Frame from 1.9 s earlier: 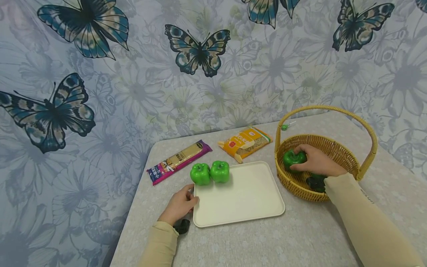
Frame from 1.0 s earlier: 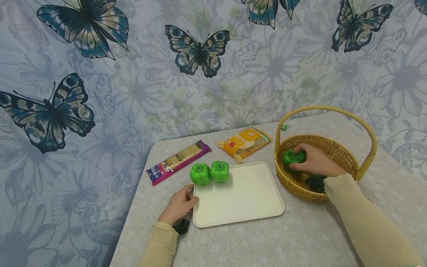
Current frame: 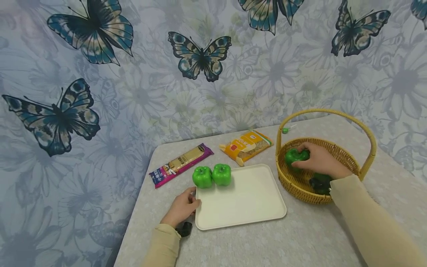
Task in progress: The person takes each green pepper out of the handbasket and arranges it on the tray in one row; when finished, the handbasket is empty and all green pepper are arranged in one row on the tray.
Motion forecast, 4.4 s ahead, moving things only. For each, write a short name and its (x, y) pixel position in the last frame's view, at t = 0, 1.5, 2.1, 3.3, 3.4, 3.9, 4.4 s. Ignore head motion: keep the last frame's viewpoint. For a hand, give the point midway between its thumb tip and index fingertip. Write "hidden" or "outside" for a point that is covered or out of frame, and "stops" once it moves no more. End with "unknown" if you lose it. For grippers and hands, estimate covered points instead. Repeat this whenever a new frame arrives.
dark green bell pepper: (296, 158) (240, 170) stops
right hand: (288, 158) (233, 172) (231, 173) (274, 153) (284, 154) (294, 170) (292, 160)

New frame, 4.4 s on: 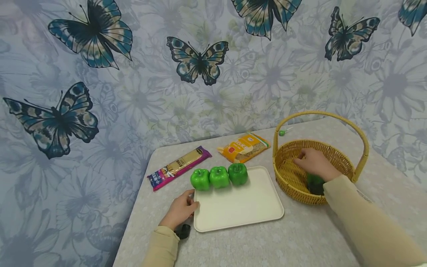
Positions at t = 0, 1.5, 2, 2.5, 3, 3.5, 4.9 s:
bright green bell pepper: (314, 179) (302, 173) (297, 168) (296, 167) (296, 166) (296, 164) (295, 161)
right hand: (289, 161) (282, 160) (281, 159) (279, 163) (280, 162) (281, 157) (282, 152)

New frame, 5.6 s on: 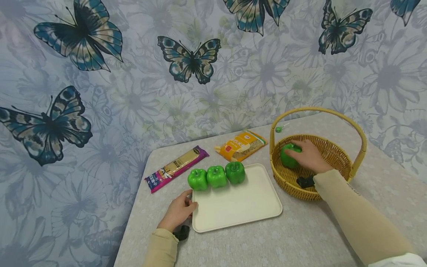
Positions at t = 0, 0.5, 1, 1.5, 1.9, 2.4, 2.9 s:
bright green bell pepper: (290, 156) (289, 157) (289, 155) (287, 144) (265, 155) (255, 165) (255, 169)
right hand: (282, 145) (280, 149) (280, 146) (280, 139) (258, 152) (248, 162) (247, 166)

